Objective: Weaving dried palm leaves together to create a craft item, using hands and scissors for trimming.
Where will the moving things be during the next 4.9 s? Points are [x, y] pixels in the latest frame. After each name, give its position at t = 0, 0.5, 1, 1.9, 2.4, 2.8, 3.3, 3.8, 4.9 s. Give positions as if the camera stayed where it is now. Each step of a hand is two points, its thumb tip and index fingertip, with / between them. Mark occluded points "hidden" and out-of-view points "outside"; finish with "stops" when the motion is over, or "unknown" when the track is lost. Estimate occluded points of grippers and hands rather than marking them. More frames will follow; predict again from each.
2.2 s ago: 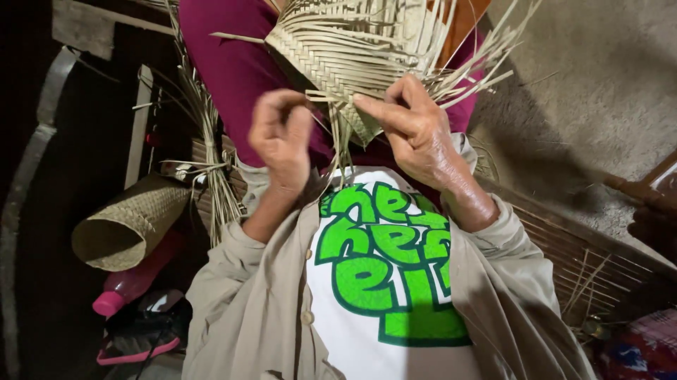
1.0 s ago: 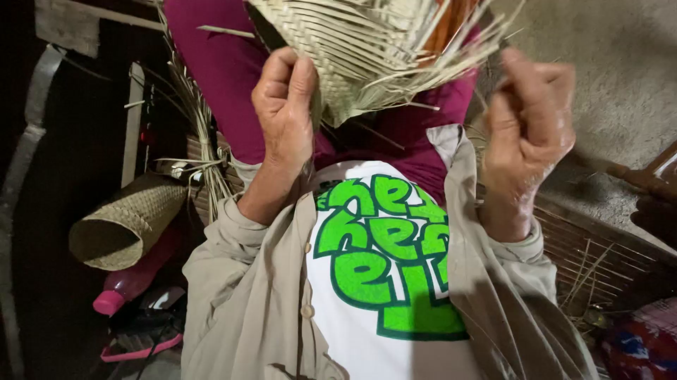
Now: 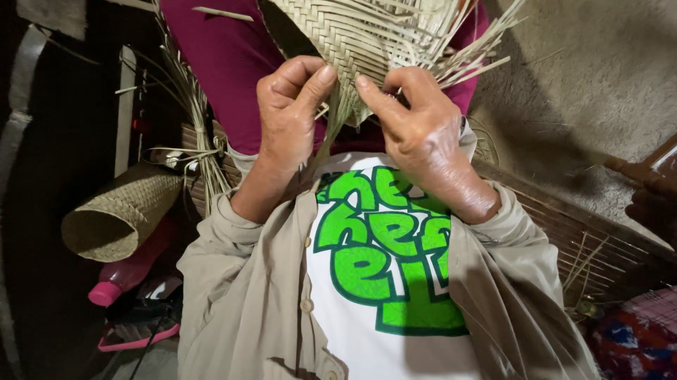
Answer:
partly woven palm leaf basket: [354, 40] [365, 41] [368, 28] [374, 32] [371, 32] [370, 31] [369, 28] [364, 24] [361, 27]
left hand: [332, 69]/[334, 80] [347, 72]/[342, 95] [354, 71]/[356, 88] [346, 110]/[341, 114] [354, 96]/[350, 93] [355, 96]/[350, 94] [359, 93]/[345, 84] [341, 85]/[328, 69] [351, 82]/[333, 80]
right hand: [391, 93]/[362, 76] [384, 97]/[370, 86] [376, 98]/[377, 88] [376, 102]/[376, 92] [374, 105]/[374, 96] [375, 104]/[375, 98] [375, 101]/[374, 94] [392, 99]/[365, 80] [450, 118]/[436, 98]

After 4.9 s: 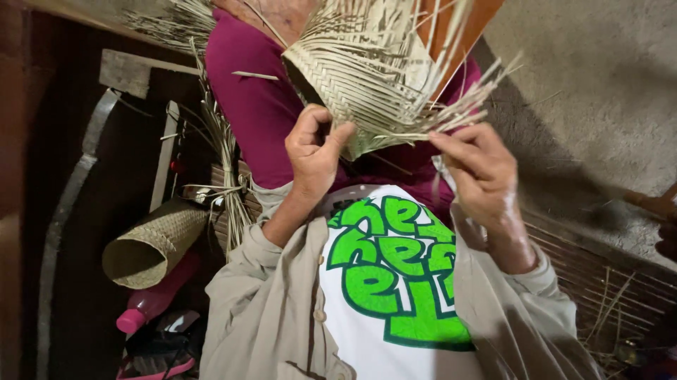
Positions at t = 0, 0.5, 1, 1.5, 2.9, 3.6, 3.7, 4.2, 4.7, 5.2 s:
partly woven palm leaf basket: [362, 82] [357, 84] [350, 81] [355, 79] [358, 86] [358, 82] [356, 79] stops
left hand: [355, 125]/[340, 124] [330, 121]/[335, 144] [323, 115]/[325, 139] [344, 118]/[347, 130] [349, 137]/[344, 134] [355, 135]/[348, 132] [355, 131]/[344, 122] [350, 144]/[340, 133] [341, 122]/[335, 126] [333, 116]/[338, 131]
right hand: [443, 153]/[427, 136] [401, 150]/[392, 137] [376, 139]/[356, 130] [374, 140]/[362, 133] [372, 142]/[370, 138] [371, 140]/[370, 135] [369, 139]/[369, 131] [377, 133]/[358, 119] [421, 143]/[404, 126] [391, 142]/[379, 128]

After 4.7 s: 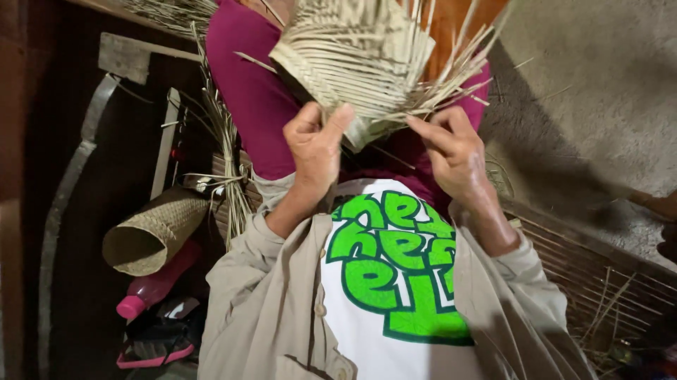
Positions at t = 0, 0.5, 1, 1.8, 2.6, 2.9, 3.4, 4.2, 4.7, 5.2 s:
partly woven palm leaf basket: [354, 69] [357, 71] [357, 76] [367, 75] [362, 76] [363, 77] [362, 79] [353, 72] [357, 75] [359, 80]
left hand: [346, 113]/[339, 117] [338, 108]/[342, 123] [338, 113]/[345, 131] [350, 119]/[340, 107] [351, 145]/[347, 146] [353, 133]/[351, 129] [358, 128]/[346, 115] [356, 135]/[349, 131] [352, 125]/[341, 130] [363, 129]/[343, 127]
right hand: [427, 137]/[410, 119] [396, 135]/[385, 121] [387, 134]/[366, 126] [380, 130]/[378, 123] [374, 131]/[372, 125] [374, 134]/[375, 128] [371, 136]/[368, 130] [376, 135]/[353, 119] [435, 146]/[414, 129] [420, 165]/[406, 156]

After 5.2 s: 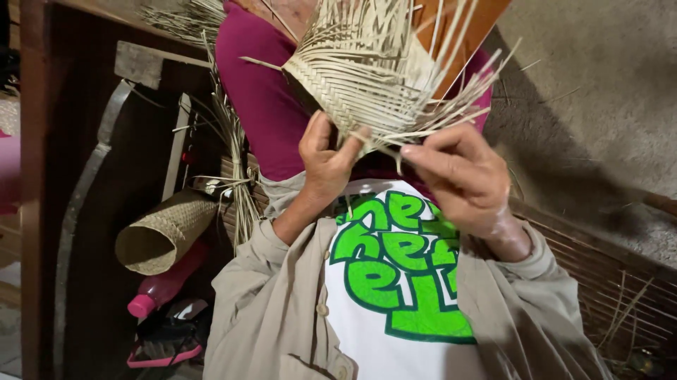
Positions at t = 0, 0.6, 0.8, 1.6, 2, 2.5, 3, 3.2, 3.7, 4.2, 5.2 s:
left hand: [366, 129]/[347, 127] [337, 115]/[332, 113] [337, 115]/[330, 115] [358, 115]/[349, 120] [339, 132]/[334, 115] [353, 127]/[351, 125] [361, 127]/[357, 123] [357, 129]/[354, 125] [357, 131]/[352, 127] [314, 123]/[308, 104] [359, 118]/[349, 122]
right hand: [422, 162]/[407, 153] [385, 135]/[365, 126] [386, 137]/[368, 130] [381, 135]/[371, 130] [381, 135]/[377, 133] [378, 135]/[372, 130] [381, 134]/[379, 129] [379, 134]/[377, 130] [376, 137]/[372, 132] [382, 134]/[357, 122] [448, 154]/[449, 134]

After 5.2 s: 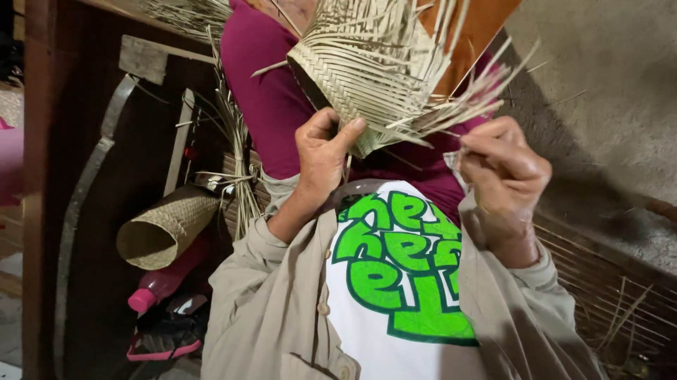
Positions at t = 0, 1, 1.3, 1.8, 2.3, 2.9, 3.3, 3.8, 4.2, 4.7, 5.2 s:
left hand: [364, 119]/[354, 123] [356, 122]/[360, 138] [366, 126]/[371, 135] [363, 145]/[369, 135] [365, 137]/[365, 136] [370, 138]/[361, 121] [349, 132]/[334, 110] [364, 126]/[358, 131] [364, 122]/[354, 125] [358, 123]/[353, 135] [336, 116]/[336, 142]
right hand: [452, 158]/[454, 137] [393, 141]/[375, 135] [387, 139]/[386, 137] [383, 138]/[385, 133] [384, 139]/[386, 133] [385, 139]/[379, 135] [403, 139]/[374, 124] [388, 137]/[366, 120] [445, 152]/[424, 136] [433, 166]/[429, 161] [387, 137]/[369, 128]

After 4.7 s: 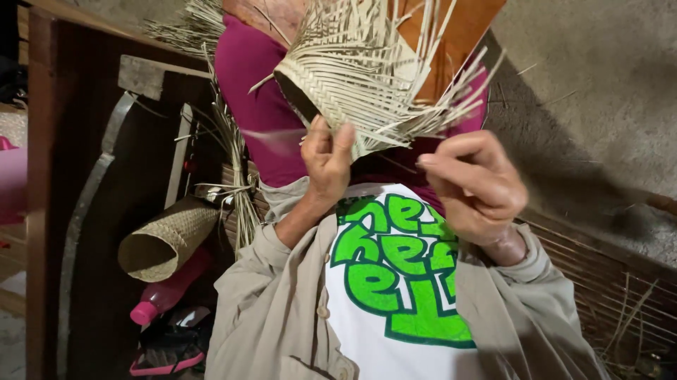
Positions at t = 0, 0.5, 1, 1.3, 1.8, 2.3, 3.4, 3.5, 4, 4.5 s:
left hand: [349, 127]/[345, 138] [328, 121]/[329, 146] [339, 122]/[341, 146] [342, 121]/[343, 142] [347, 123]/[343, 149] [344, 120]/[342, 139] [309, 113]/[315, 99] [341, 120]/[348, 109] [347, 132]/[350, 133] [353, 127]/[347, 124]
right hand: [422, 164]/[416, 159] [378, 139]/[360, 131] [382, 139]/[363, 131] [379, 135]/[364, 130] [381, 135]/[367, 132] [370, 127]/[371, 124] [389, 131]/[390, 124] [383, 133]/[383, 127] [374, 134]/[373, 129] [371, 130]/[370, 126]

